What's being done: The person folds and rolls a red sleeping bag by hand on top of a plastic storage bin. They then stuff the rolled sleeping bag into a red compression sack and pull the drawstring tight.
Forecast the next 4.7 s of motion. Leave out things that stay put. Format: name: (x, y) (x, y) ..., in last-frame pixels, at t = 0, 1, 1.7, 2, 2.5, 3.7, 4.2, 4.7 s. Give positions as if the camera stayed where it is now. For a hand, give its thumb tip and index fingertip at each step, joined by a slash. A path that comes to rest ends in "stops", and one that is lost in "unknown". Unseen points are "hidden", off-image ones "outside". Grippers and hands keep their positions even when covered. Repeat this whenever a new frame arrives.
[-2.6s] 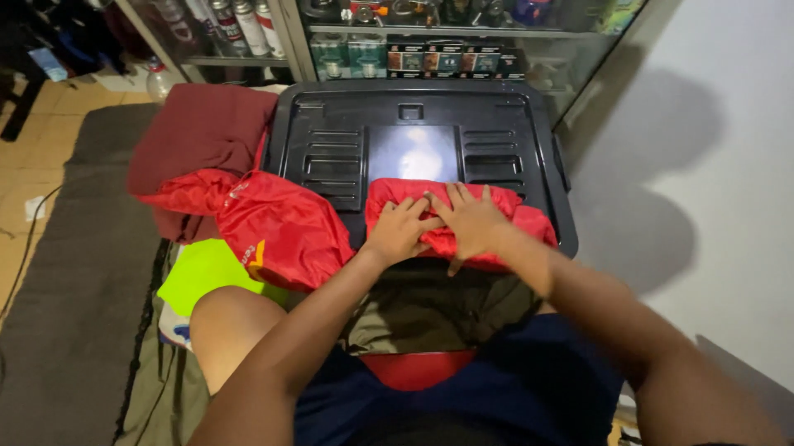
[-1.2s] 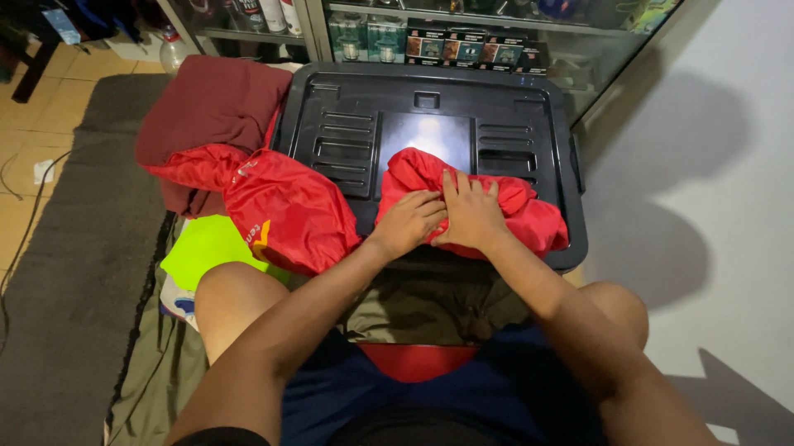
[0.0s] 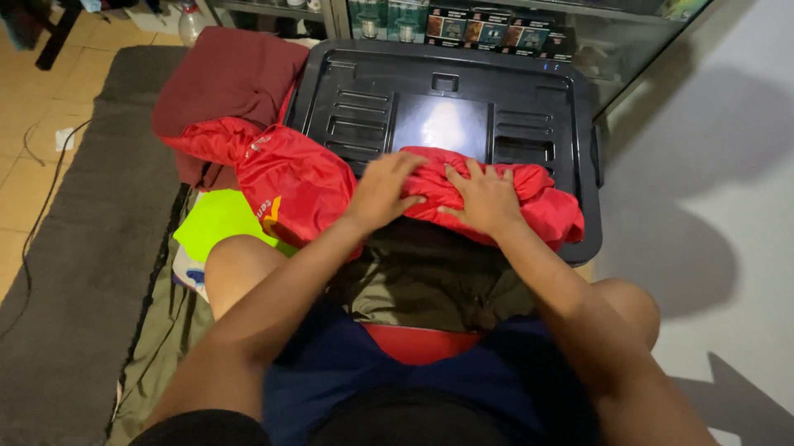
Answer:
red sleeping bag: (486, 198) (525, 197) (418, 203) (424, 203) (431, 208) (445, 257) (448, 251) (444, 264)
red drawstring sack with yellow logo: (295, 186) (316, 185) (291, 205) (292, 188) (295, 191) (374, 130) (376, 134) hidden
left hand: (421, 201)/(426, 161) (398, 173)/(394, 155) (312, 167)/(335, 138) (368, 163)/(362, 165) (354, 205)/(366, 186) (365, 181)/(368, 179) (359, 143)/(369, 127) (380, 154)/(382, 150)
right hand: (447, 212)/(446, 167) (504, 203)/(519, 165) (387, 228)/(364, 187) (386, 225)/(361, 188) (381, 220)/(374, 174) (456, 180)/(461, 175) (459, 186)/(466, 181) (527, 225)/(528, 217)

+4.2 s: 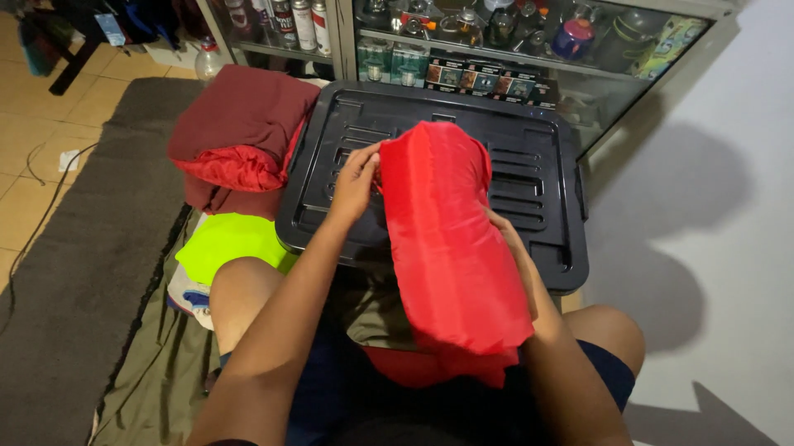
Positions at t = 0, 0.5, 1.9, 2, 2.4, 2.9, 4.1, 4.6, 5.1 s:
red sleeping bag: (453, 260) (448, 275) (448, 268) (446, 261) (453, 264) (483, 272) (485, 243) (484, 228) hidden
red drawstring sack with yellow logo: (395, 149) hidden (388, 154) (388, 151) (409, 153) (481, 160) (418, 178) (422, 170) (430, 170)
left hand: (376, 158)/(385, 144) (391, 171)/(392, 167) (362, 164)/(371, 167) (374, 167)/(369, 167) (410, 184)/(402, 185) (440, 254)/(430, 254) (451, 250)/(443, 246) (453, 240)/(443, 244) (500, 231)/(496, 224)
right hand: (465, 199)/(469, 197) (525, 237)/(524, 232) (460, 215)/(461, 211) (457, 211)/(459, 205) (459, 209)/(466, 204) (516, 192)/(536, 179) (471, 246)/(473, 195) (466, 283)/(490, 216) (471, 236)/(482, 217)

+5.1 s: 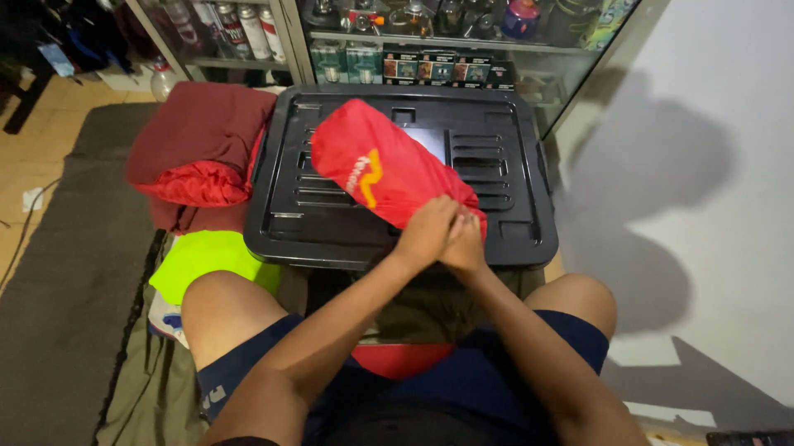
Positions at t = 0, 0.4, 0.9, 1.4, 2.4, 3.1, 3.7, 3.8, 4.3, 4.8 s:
red drawstring sack with yellow logo: (387, 167) (410, 173) (413, 165) (388, 155) (406, 161) (413, 149) (386, 152) (349, 159) (326, 182) (319, 182)
left hand: (461, 219)/(456, 213) (448, 240)/(440, 236) (467, 220)/(464, 219) (439, 243)/(443, 238) (459, 217)/(462, 212) (414, 229)/(403, 184) (445, 217)/(451, 220) (430, 212)/(440, 214) (406, 207)/(411, 181) (379, 209)/(385, 166)
right hand: (437, 228)/(445, 208) (463, 207)/(460, 208) (449, 229)/(450, 220) (422, 237)/(442, 195) (415, 225)/(413, 217) (431, 212)/(429, 208) (410, 218)/(411, 190) (396, 220)/(399, 189) (404, 214)/(412, 178) (392, 202)/(391, 189)

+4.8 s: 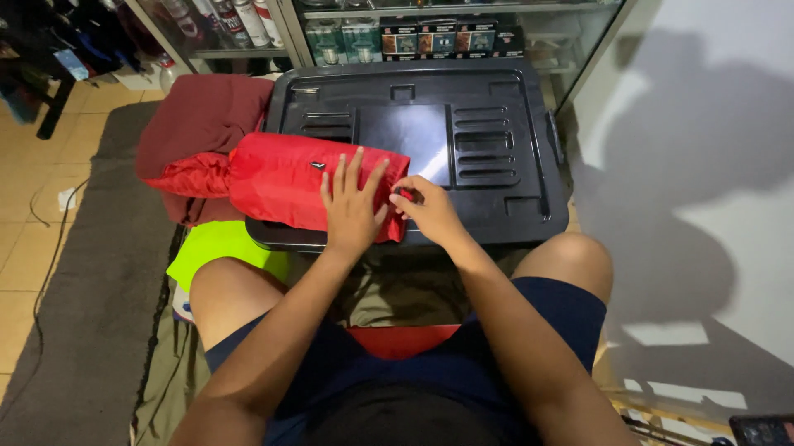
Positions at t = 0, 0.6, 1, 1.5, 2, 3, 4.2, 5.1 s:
red drawstring sack with yellow logo: (318, 183) (338, 158) (351, 152) (392, 127) (374, 135) (361, 127) (339, 110) (332, 111)
left hand: (382, 207)/(384, 162) (388, 156)/(386, 144) (413, 188)/(415, 166) (427, 191)/(448, 170) (371, 197)/(332, 157) (378, 137)/(387, 129) (383, 146)/(397, 133) (406, 218)/(397, 195)
right hand: (395, 199)/(395, 185) (493, 170)/(490, 168) (484, 217)/(472, 206) (406, 209)/(411, 198) (414, 194)/(416, 194) (410, 215)/(408, 228) (438, 205)/(439, 214) (473, 227)/(470, 222)

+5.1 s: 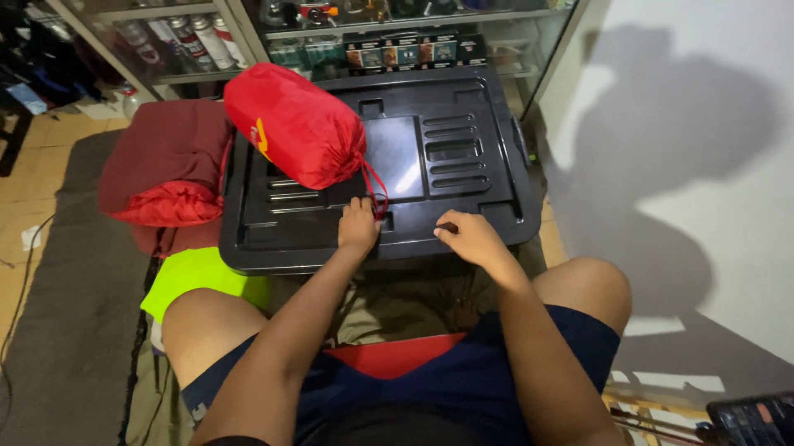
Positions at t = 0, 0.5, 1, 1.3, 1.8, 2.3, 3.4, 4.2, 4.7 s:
red drawstring sack with yellow logo: (295, 125) (291, 128) (285, 133) (285, 136) (303, 148) (338, 157) (332, 134) (334, 142) (335, 145)
left hand: (379, 225)/(368, 204) (403, 202)/(396, 202) (405, 214)/(391, 213) (406, 225)/(389, 216) (355, 193)/(349, 201) (406, 219)/(408, 221) (371, 164)/(382, 159) (399, 207)/(399, 222) (396, 206)/(401, 217)
right hand: (439, 230)/(437, 224) (395, 227)/(407, 205) (402, 226)/(408, 221) (405, 240)/(408, 237) (436, 259)/(440, 266) (384, 244)/(384, 209) (401, 212)/(403, 221) (399, 230)/(399, 233) (397, 233)/(395, 234)

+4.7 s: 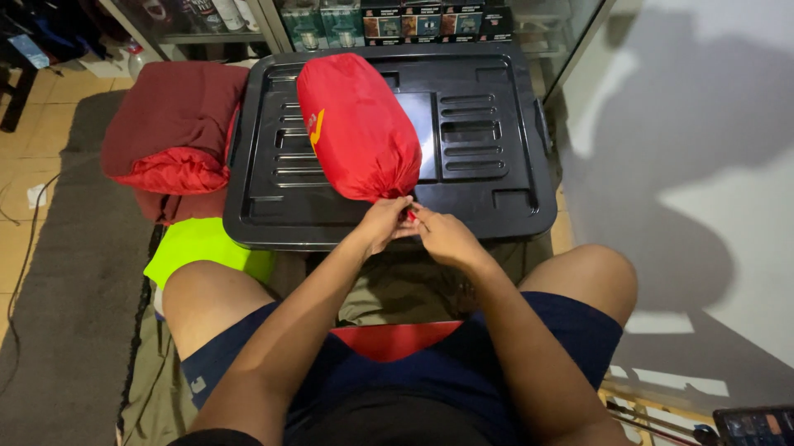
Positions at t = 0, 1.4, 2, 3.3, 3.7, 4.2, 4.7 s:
red drawstring sack with yellow logo: (357, 128) (359, 128) (362, 134) (370, 140) (372, 140) (371, 141) (379, 138)
left hand: (417, 195)/(421, 207) (411, 221)/(397, 244) (417, 205)/(408, 209) (407, 209)/(406, 213) (411, 211)/(409, 209) (418, 213)/(414, 214) (433, 206)/(429, 199)
right hand: (418, 224)/(415, 225) (414, 192)/(408, 200) (421, 217)/(422, 215) (417, 223)/(406, 205) (429, 200)/(422, 192) (430, 195)/(434, 188) (455, 190)/(452, 184)

